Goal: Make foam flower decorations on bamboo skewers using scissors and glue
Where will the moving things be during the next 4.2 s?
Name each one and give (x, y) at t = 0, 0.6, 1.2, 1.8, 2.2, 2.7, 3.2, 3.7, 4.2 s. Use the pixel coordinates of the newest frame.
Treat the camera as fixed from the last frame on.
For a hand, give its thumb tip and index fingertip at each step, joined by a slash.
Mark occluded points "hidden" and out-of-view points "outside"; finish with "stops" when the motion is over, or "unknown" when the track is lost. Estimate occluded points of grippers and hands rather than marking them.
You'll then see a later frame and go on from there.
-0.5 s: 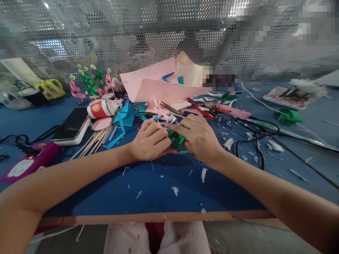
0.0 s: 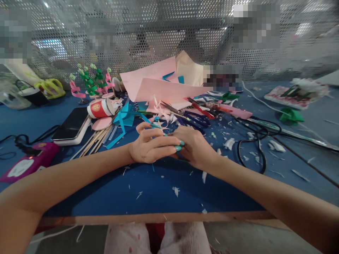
green foam flower piece: (177, 140) (177, 143) (177, 142) (170, 129) (157, 120) (159, 122) (158, 123) (162, 123) (163, 126)
pink corded heating tool: (235, 111) (235, 111) (235, 111) (235, 111) (235, 111) (240, 102) (241, 103) (242, 103) (251, 108)
left hand: (178, 154)/(172, 151) (178, 154)/(177, 138) (179, 155)/(180, 131) (162, 121)/(169, 120) (155, 108)/(155, 114) (158, 110)/(157, 116) (158, 110)/(156, 117) (160, 114)/(158, 117) (163, 116)/(161, 118)
right hand: (175, 145)/(171, 149) (173, 145)/(173, 149) (171, 141)/(172, 147) (167, 134)/(166, 126) (220, 111)/(239, 100) (234, 109)/(246, 105) unknown

